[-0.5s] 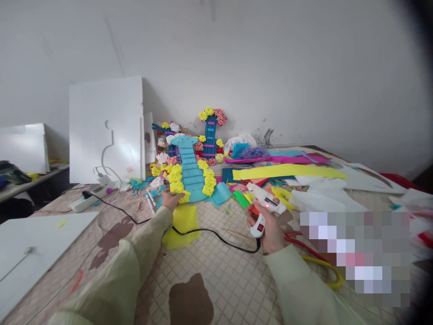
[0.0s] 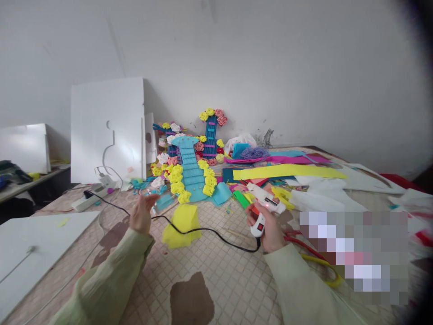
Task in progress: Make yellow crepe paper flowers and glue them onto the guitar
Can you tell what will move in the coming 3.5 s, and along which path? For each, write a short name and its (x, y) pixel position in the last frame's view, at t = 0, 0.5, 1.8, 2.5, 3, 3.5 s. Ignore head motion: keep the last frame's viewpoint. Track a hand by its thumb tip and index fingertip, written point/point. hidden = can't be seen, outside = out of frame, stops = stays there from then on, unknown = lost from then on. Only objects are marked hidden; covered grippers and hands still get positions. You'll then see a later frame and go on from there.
white hot glue gun: (264, 204) (252, 214) hidden (222, 229) stops
left hand: (143, 193)/(155, 197) (154, 286)/(156, 301) (139, 227)/(164, 217) (170, 235)/(194, 223) (171, 265)/(188, 248) (229, 319)/(231, 270)
right hand: (255, 204)/(253, 209) (244, 212)/(240, 220) unknown

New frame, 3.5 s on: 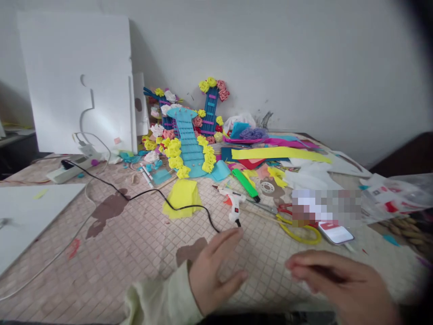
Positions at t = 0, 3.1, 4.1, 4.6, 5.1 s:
white hot glue gun: (233, 200) (231, 179) (227, 184) stops
right hand: (285, 272)/(286, 271) (227, 196)/(232, 197) (218, 208)/(226, 213) (270, 176)/(271, 180) (283, 172)/(280, 176)

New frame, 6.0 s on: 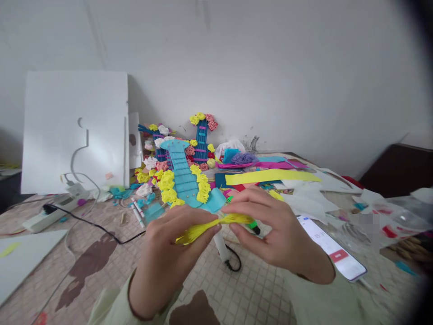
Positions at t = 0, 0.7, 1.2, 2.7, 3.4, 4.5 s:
tied yellow crepe paper bundle: (218, 222) (212, 197) (223, 198) (232, 204) (224, 218) (226, 216)
left hand: (219, 230)/(220, 222) (203, 214)/(208, 206) (215, 220)/(217, 211) (206, 270)/(206, 268) (219, 220)/(221, 227) (218, 241)/(220, 223)
right hand: (234, 224)/(222, 213) (237, 209)/(242, 200) (222, 220)/(227, 201) (239, 207)/(241, 206) (232, 223)/(229, 225) (232, 221)/(233, 218)

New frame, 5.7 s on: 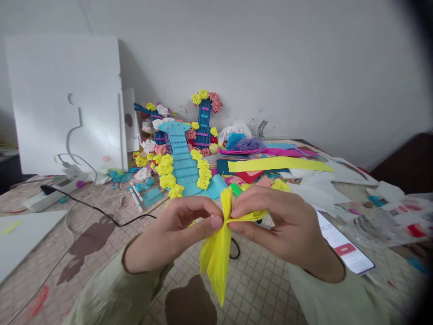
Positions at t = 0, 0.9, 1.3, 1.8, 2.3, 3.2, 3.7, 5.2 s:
tied yellow crepe paper bundle: (226, 222) (225, 216) (227, 215) (224, 222) (222, 218) (222, 214) (223, 216) (217, 213)
left hand: (223, 221)/(225, 229) (226, 216)/(230, 230) (206, 224)/(225, 217) (213, 237)/(223, 224) (214, 220)/(215, 181) (208, 215)/(210, 200) (215, 228)/(219, 213) (211, 214)/(214, 209)
right hand: (234, 225)/(234, 222) (233, 216)/(231, 219) (235, 217)/(236, 214) (233, 225)/(234, 221) (231, 222)/(232, 218) (229, 221)/(231, 217) (231, 217)/(230, 216) (226, 224)/(218, 203)

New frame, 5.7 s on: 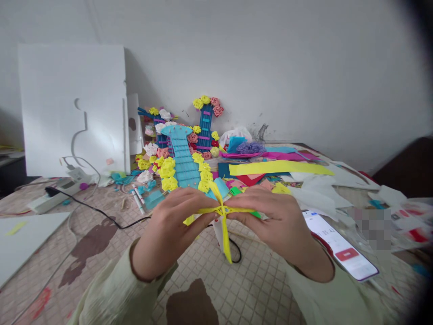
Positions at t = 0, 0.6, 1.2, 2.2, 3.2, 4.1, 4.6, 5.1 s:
white hot glue gun: (219, 234) (219, 234) (219, 234) (219, 234) (219, 234) (185, 224) (99, 224) (99, 224)
tied yellow crepe paper bundle: (222, 210) (223, 215) (222, 213) (221, 211) (214, 291) outside outside outside
left hand: (216, 214)/(219, 210) (217, 219)/(222, 217) (217, 219)/(219, 214) (215, 215)/(218, 211) (211, 291)/(221, 280) outside unknown
right hand: (230, 213)/(225, 210) (229, 215)/(225, 216) (230, 215)/(223, 212) (229, 216)/(223, 209) (245, 269)/(234, 251) (182, 248)/(184, 248) (87, 238)/(100, 237) (110, 262)/(121, 271)

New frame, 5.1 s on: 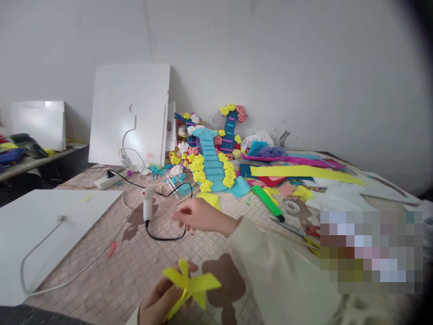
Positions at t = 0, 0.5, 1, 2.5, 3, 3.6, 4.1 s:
tied yellow crepe paper bundle: (188, 286) (253, 215) (250, 221) (244, 226) (246, 225) (248, 217) (251, 218)
thin wooden stick: (281, 235) (281, 235) (281, 235) (272, 193) (268, 205) (261, 224) (264, 233)
left hand: (185, 273)/(192, 264) (259, 215)/(254, 219) (252, 217)/(249, 214) (245, 217)/(243, 212) (245, 224)/(248, 215) (245, 221)/(251, 213) (246, 222)/(253, 214)
right hand: (172, 217)/(176, 227) (253, 218)/(249, 214) (295, 217)/(290, 215) (270, 189)/(267, 190) (259, 211)/(259, 207) (255, 221)/(254, 213) (256, 226)/(252, 216)

